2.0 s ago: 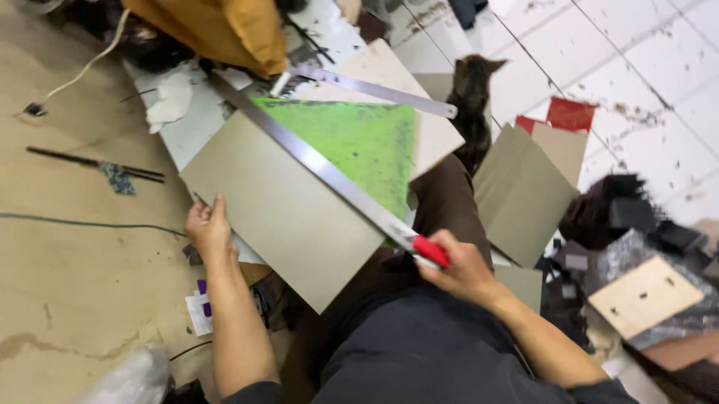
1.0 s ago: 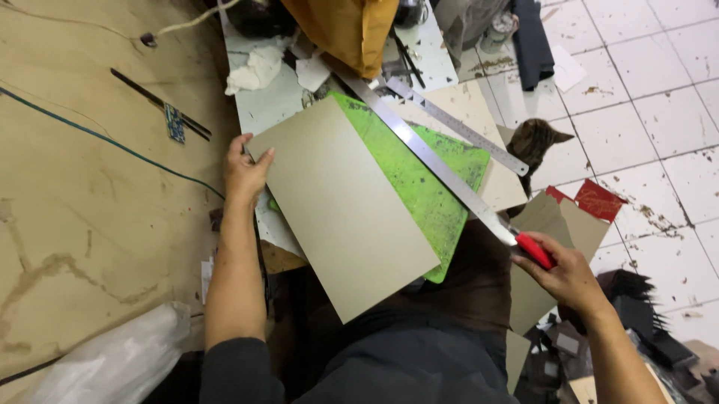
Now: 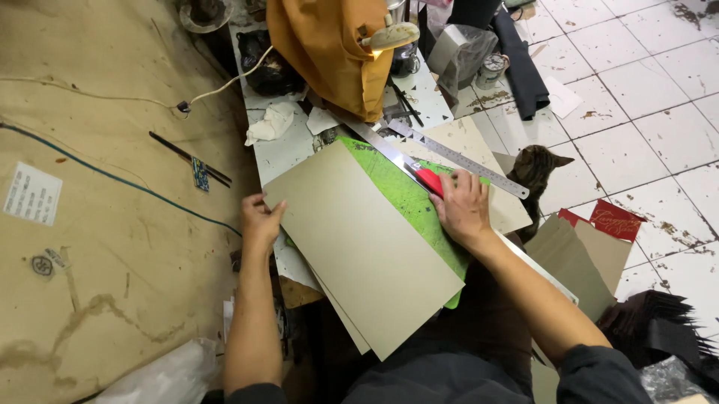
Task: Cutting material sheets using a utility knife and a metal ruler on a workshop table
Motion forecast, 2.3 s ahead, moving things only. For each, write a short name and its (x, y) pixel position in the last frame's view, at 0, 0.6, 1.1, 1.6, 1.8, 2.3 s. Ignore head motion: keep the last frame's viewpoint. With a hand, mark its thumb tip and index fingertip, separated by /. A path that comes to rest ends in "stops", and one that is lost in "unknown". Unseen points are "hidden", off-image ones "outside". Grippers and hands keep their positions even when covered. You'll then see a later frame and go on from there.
red utility knife: (429, 181) (437, 194) stops
narrow grey cardboard sheet: (362, 247) (358, 248) (358, 238) (702, 311) outside outside
narrow grey cardboard sheet: (355, 334) (351, 334) (357, 331) (337, 236) (352, 230) (357, 233)
left hand: (286, 204)/(265, 198) (273, 209)/(261, 210) (265, 204)/(255, 205) (274, 201)/(276, 191) (298, 198)/(302, 191) (323, 198)/(330, 182)
right hand: (432, 197)/(441, 180) (399, 214)/(394, 207) (397, 196)/(390, 217) (639, 290)/(633, 269) (528, 189)/(528, 177) outside

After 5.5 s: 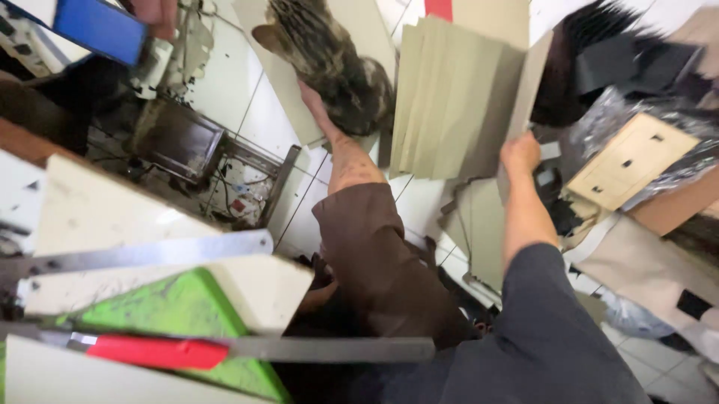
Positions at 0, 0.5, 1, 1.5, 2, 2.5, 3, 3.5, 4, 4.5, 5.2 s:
narrow grey cardboard sheet: hidden (145, 386) outside (134, 398) outside outside outside outside outside outside outside
large grey cardboard sheet: (526, 107) outside outside outside outside outside outside outside outside outside outside
right hand: (514, 140)/(519, 137) outside unknown

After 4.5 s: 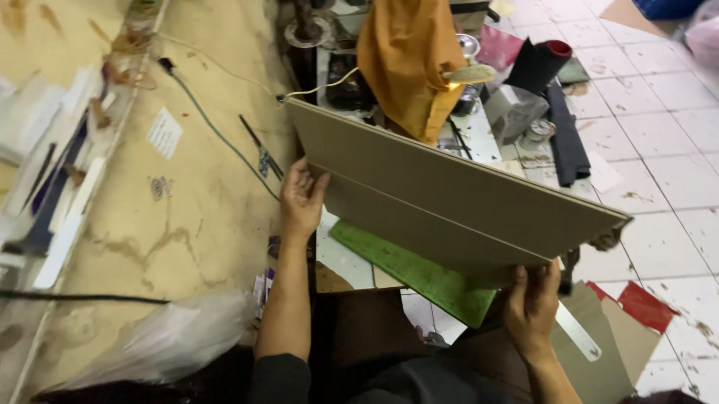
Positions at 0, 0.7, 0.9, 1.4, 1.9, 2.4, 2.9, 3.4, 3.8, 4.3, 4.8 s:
red utility knife: (480, 207) (480, 207) (480, 207) (480, 207) (480, 207) (480, 207) (480, 207) (480, 207) (484, 219) (534, 248) (565, 274)
long steel ruler: (575, 331) (575, 331) (575, 331) (575, 331) (575, 331) (575, 331) (575, 331) (575, 331) (575, 331) (486, 218) (477, 200)
narrow grey cardboard sheet: (425, 233) (418, 232) (412, 232) (410, 235) (405, 239) (398, 238) (357, 267) (347, 287) (346, 289) (350, 290) (367, 284)
large grey cardboard sheet: (438, 196) (435, 195) (426, 197) (411, 200) (406, 204) (390, 205) (388, 211) (388, 252) (387, 257) (392, 259) (405, 255)
left hand: (326, 177)/(310, 157) (327, 138)/(303, 97) (317, 155)/(281, 126) (322, 190)/(314, 173) (315, 196)/(306, 181) (303, 196)/(302, 190) (286, 198)/(279, 204) (298, 204)/(290, 203) (310, 206)/(303, 207) (318, 204)/(311, 206) (333, 199)/(315, 204)
right hand: (522, 271)/(546, 246) (519, 269)/(546, 247) (516, 272)/(540, 248) (513, 276)/(537, 251) (514, 276)/(534, 254) (506, 276)/(511, 268) (449, 308)/(469, 326) (430, 335)/(428, 345) (491, 243)/(503, 234) (525, 264)/(546, 258) (559, 301)/(574, 297)

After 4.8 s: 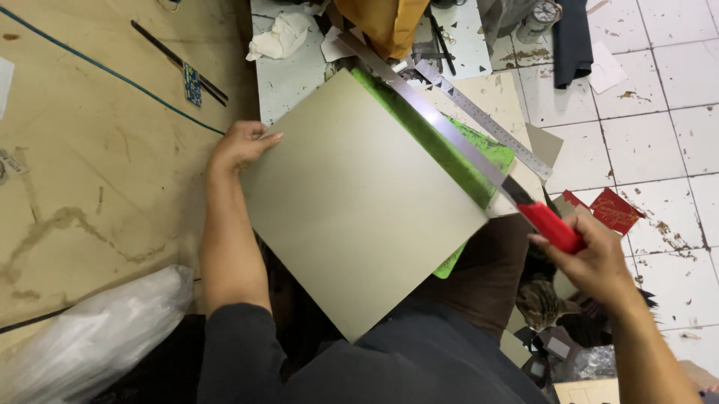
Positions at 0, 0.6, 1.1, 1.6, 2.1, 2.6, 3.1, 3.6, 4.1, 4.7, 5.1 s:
red utility knife: (549, 226) (509, 259) (508, 261) (512, 249) (539, 187) (519, 190) (512, 202) (511, 203) (511, 196) (507, 196) (517, 197)
long steel ruler: (455, 137) (431, 149) (436, 157) (434, 159) (440, 193) stops
narrow grey cardboard sheet: (331, 230) (368, 198) (368, 189) (365, 184) (356, 174) (349, 177) (357, 191) (356, 182) (355, 175) (352, 183) (345, 186)
large grey cardboard sheet: (373, 196) (404, 178) (403, 169) (400, 166) (401, 160) (394, 164) (397, 179) (391, 166) (389, 159) (388, 167) (386, 173)
left hand: (281, 134)/(258, 143) (333, 97)/(309, 97) (342, 87)/(328, 83) (340, 89)/(326, 77) (301, 214)/(285, 203) (321, 240)/(313, 234) (328, 265)/(317, 244) (334, 275)/(325, 253) (284, 187)/(270, 173) (279, 130)/(264, 117) (280, 128)/(259, 107)
right hand: (538, 250)/(555, 246) (495, 274)/(518, 281) (493, 277)/(512, 277) (508, 267)/(512, 262) (531, 198)/(532, 198) (510, 203)/(513, 201) (514, 221)/(512, 212) (511, 212)/(512, 213) (508, 204)/(510, 197) (499, 205)/(503, 197) (508, 211)/(513, 199)

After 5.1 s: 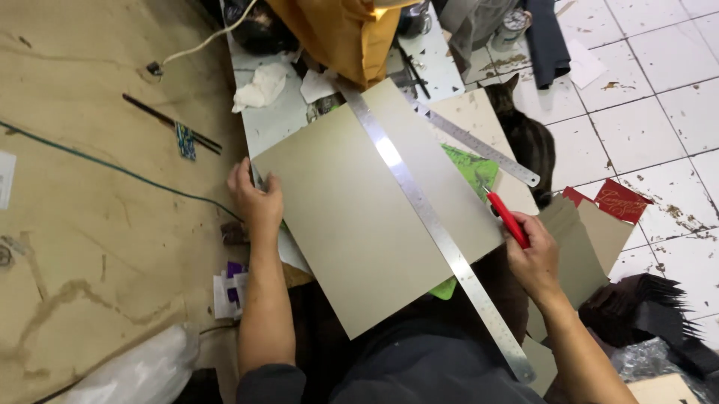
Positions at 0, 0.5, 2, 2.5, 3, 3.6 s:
red utility knife: (507, 218) (403, 299) (494, 295) (463, 308) (452, 302) (452, 298)
long steel ruler: (433, 224) (438, 224) (426, 212) (396, 210) (387, 207) (387, 204)
large grey cardboard sheet: (380, 205) (391, 208) hidden (399, 188) stops
left hand: (274, 177)/(251, 161) (321, 128)/(315, 116) unknown
right hand: (503, 229)/(506, 216) (427, 289)/(414, 278) (474, 319)/(497, 301) (451, 317)/(457, 279) (441, 312)/(450, 270) (441, 307)/(446, 272)

